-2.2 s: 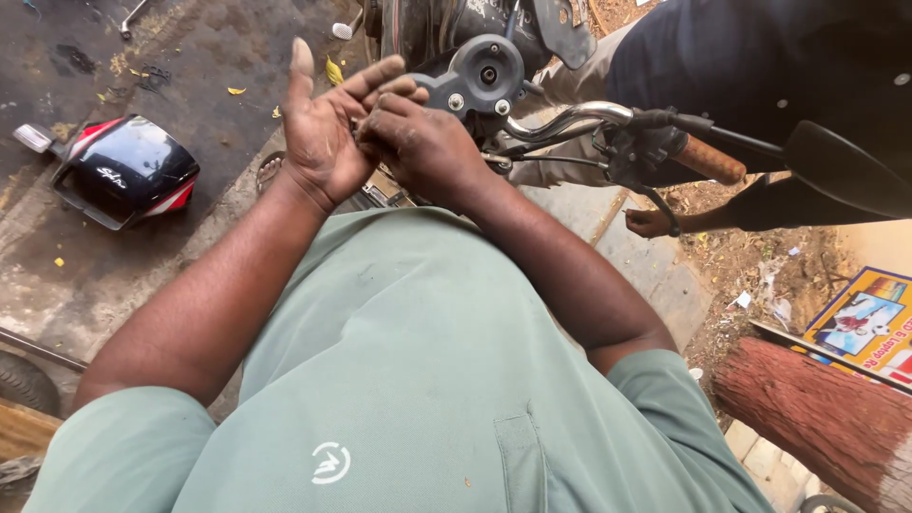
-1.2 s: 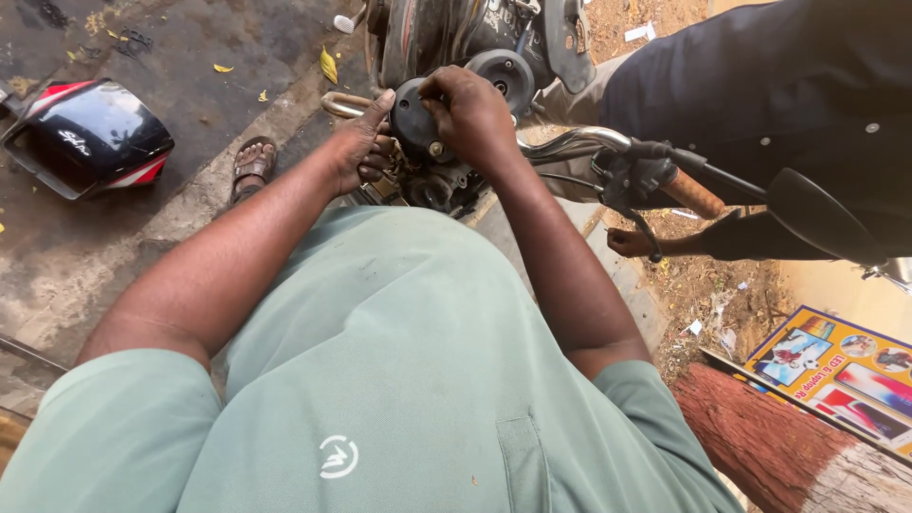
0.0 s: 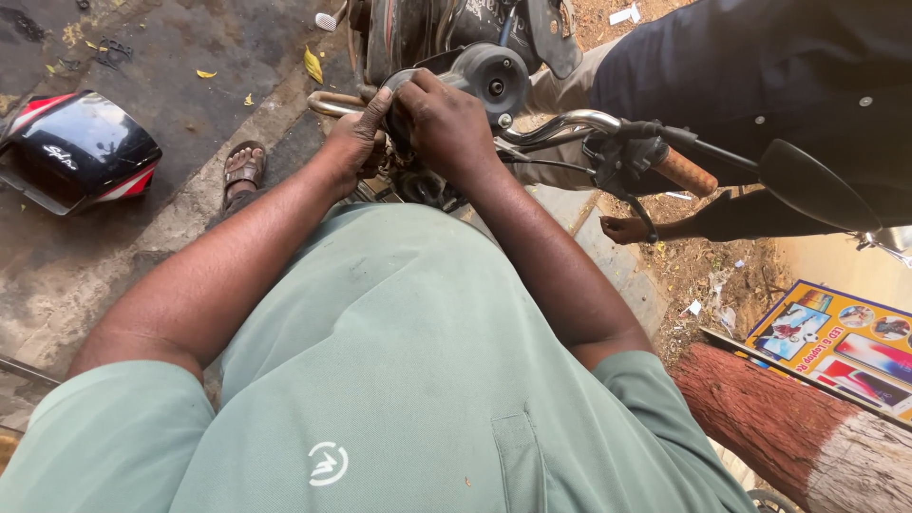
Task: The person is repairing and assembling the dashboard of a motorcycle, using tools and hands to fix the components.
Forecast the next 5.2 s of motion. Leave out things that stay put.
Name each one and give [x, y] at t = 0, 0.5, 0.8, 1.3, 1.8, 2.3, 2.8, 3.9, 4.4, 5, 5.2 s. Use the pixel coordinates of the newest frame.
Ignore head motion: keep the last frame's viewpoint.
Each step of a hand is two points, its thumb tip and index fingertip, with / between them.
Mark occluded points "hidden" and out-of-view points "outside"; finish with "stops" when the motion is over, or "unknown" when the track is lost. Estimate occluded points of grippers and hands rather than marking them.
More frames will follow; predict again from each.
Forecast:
black motorcycle instrument cluster housing: [447, 94] [452, 89] [455, 91] [456, 99] [463, 98] [466, 96] [495, 86] [529, 97] [522, 112] [565, 113] [573, 119]
green-handled screwdriver: hidden hidden hidden [493, 100] [454, 105] [447, 107] hidden hidden hidden hidden hidden
left hand: [386, 90]/[389, 128] [384, 88]/[395, 122] [387, 89]/[382, 129] [385, 85]/[377, 124] [391, 91]/[374, 127] [395, 95]/[387, 127] [392, 105]/[386, 126] [387, 91]/[398, 107] [367, 84]/[374, 128] [392, 90]/[391, 113] [386, 88]/[391, 114]
right hand: [409, 104]/[405, 97] [397, 104]/[409, 92] [402, 109]/[411, 104] [482, 84]/[479, 58] [449, 108]/[463, 109] [443, 104]/[452, 103] [394, 121]/[393, 55] [411, 120]/[355, 18] [402, 92]/[406, 14] [444, 39]/[433, 5] [420, 45]/[400, 5]

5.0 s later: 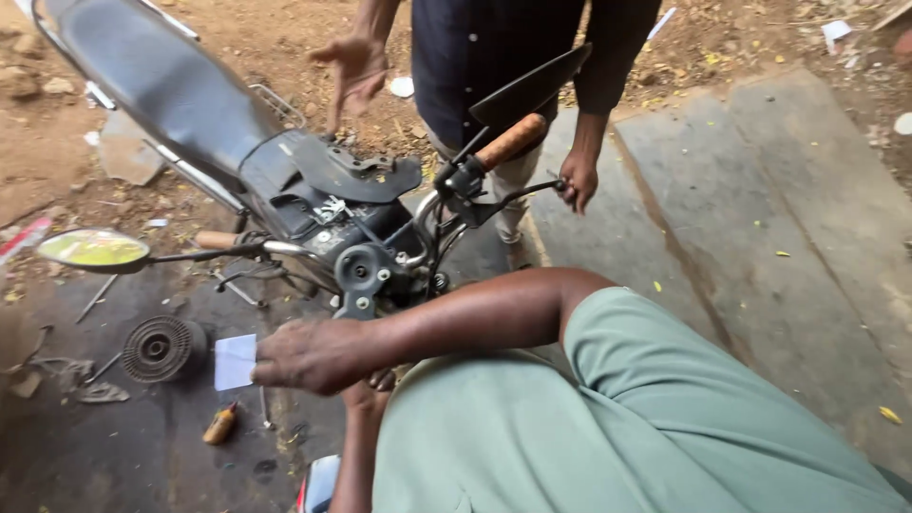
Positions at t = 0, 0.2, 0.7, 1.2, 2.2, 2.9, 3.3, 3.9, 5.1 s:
black motorcycle instrument cluster housing: [361, 291] [361, 294] [351, 305] [334, 321] [271, 345] [271, 345] [271, 345] [290, 357] [281, 354]
left hand: [353, 347]/[368, 354] [347, 354]/[367, 357] [343, 360]/[365, 360] [333, 376]/[354, 375] [292, 388]/[332, 362] [263, 365]/[335, 317] [322, 340]/[341, 340] [355, 300]/[326, 306] [362, 307]/[351, 318]
right hand: [276, 371]/[254, 372] [283, 376]/[258, 380] [265, 400]/[274, 392] [271, 419]/[237, 432] [307, 377]/[286, 377] [346, 379]/[333, 368] [378, 298]/[381, 299] [389, 274]/[395, 272] [387, 282]/[391, 280]

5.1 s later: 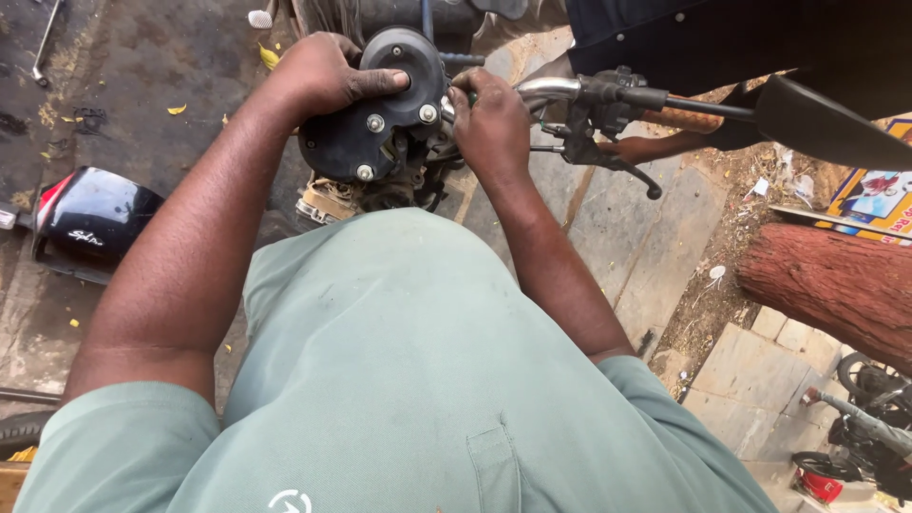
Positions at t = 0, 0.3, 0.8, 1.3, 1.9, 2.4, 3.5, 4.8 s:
black motorcycle instrument cluster housing: [373, 114] [378, 117] [397, 125] [413, 153] [395, 162] [387, 165] [388, 161] [400, 157]
green-handled screwdriver: hidden hidden hidden hidden [541, 135] [505, 132] [498, 131] hidden
right hand: [452, 89]/[457, 91] [451, 87]/[451, 84] [455, 89]/[454, 77] [456, 89]/[463, 79] [519, 136]/[537, 114] [489, 132]/[505, 117] [485, 133]/[496, 118] [478, 138]/[477, 127]

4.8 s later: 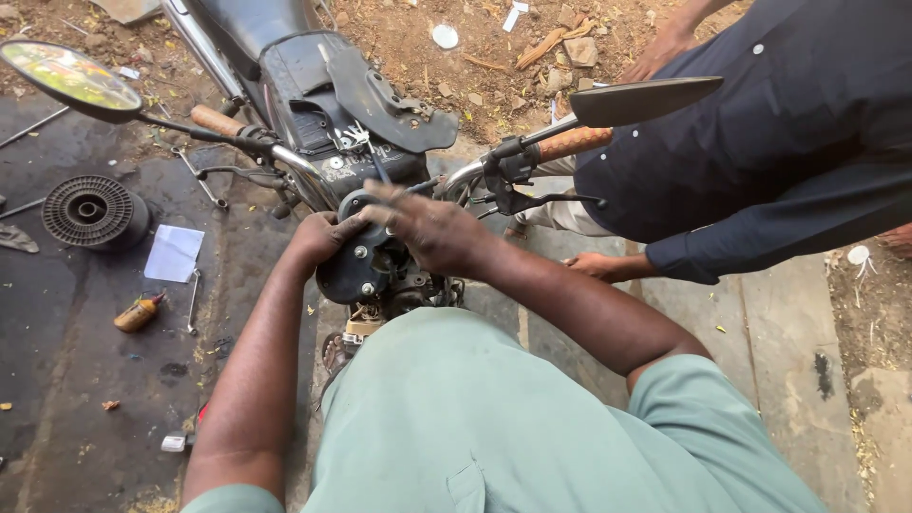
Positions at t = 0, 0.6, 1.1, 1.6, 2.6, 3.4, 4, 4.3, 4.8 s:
black motorcycle instrument cluster housing: [359, 252] [344, 239] [347, 246] [351, 238] [372, 225] [339, 232] [332, 236] stops
green-handled screwdriver: hidden [383, 187] hidden hidden hidden [384, 159] [388, 154] [383, 155] [383, 173]
left hand: [366, 217]/[356, 229] [301, 263]/[318, 291] [321, 268]/[330, 297] [314, 256]/[321, 294] [319, 256]/[325, 290] [307, 262]/[321, 288] [315, 258]/[327, 288] [294, 263]/[331, 282] [287, 284]/[318, 289]
right hand: [393, 215]/[370, 205] [377, 195]/[365, 168] [377, 202]/[361, 168] [392, 189]/[370, 163] [391, 173]/[383, 141] [373, 165]/[369, 132] [380, 158]/[355, 138] [375, 161]/[362, 126] [376, 177]/[356, 146]

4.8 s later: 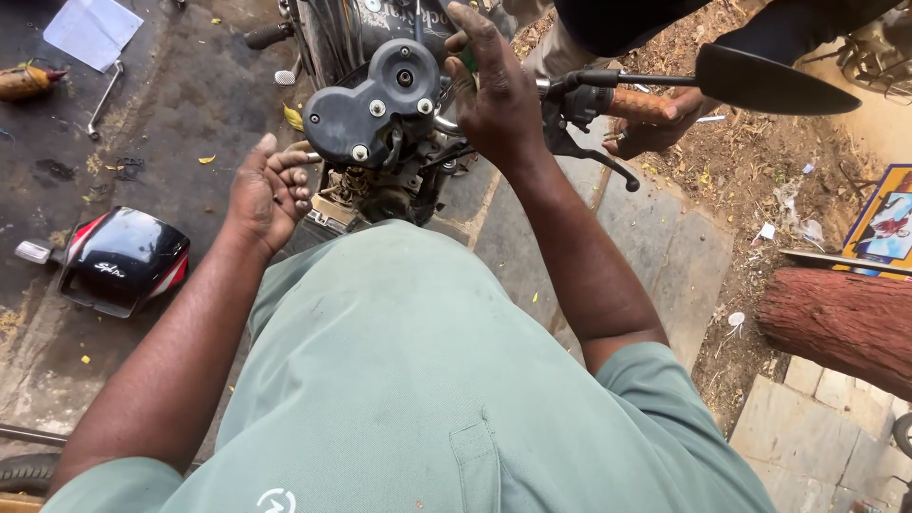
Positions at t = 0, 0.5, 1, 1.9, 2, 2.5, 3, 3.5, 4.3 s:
black motorcycle instrument cluster housing: [373, 105] [373, 105] [373, 105] [356, 112] [353, 114] [358, 110] [398, 108] [411, 115] [372, 98]
green-handled screwdriver: [463, 60] hidden hidden hidden hidden hidden hidden hidden [407, 148]
left hand: [269, 135]/[301, 158] [243, 81]/[348, 89] [277, 105]/[290, 123] [345, 136]/[341, 154] [346, 138]/[343, 154] [355, 138]/[340, 151] [357, 150]/[351, 152] [361, 145]/[346, 150] [324, 130]/[330, 138]
right hand: [448, 60]/[454, 9] [332, 175]/[323, 141] [385, 181]/[390, 179] [365, 190]/[359, 179] [365, 193]/[361, 184] [367, 194]/[369, 182] [374, 196]/[382, 195] [382, 205]/[392, 202] [407, 155]/[408, 137]

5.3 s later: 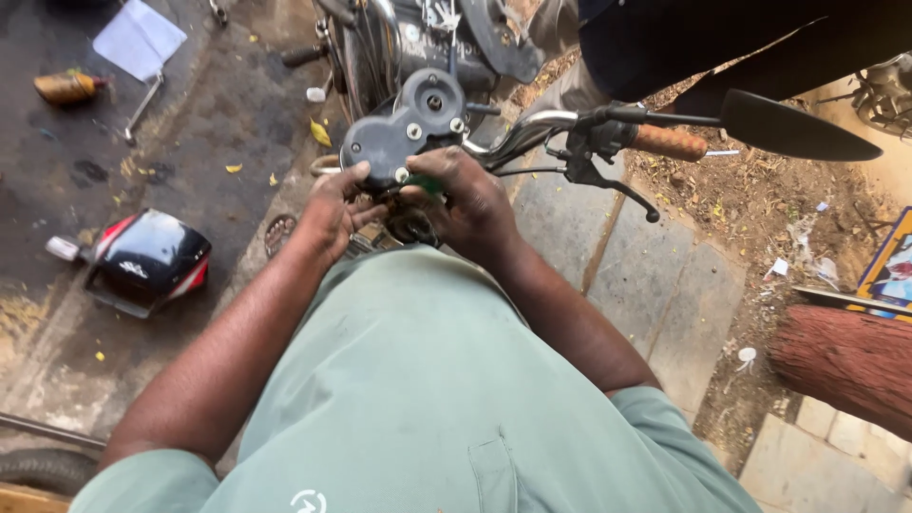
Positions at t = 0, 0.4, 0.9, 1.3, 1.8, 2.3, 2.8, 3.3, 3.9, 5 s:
green-handled screwdriver: [423, 184] [408, 187] [412, 190] [414, 188] [420, 181] [410, 190] [420, 177] [406, 191] stops
right hand: [410, 191]/[410, 161] [390, 197]/[382, 138] [398, 197]/[384, 152] [397, 191]/[388, 152] [391, 184]/[394, 140] [396, 192]/[392, 149] [394, 184]/[400, 150] [389, 195]/[381, 146] [385, 183]/[386, 150] [381, 175]/[383, 147]

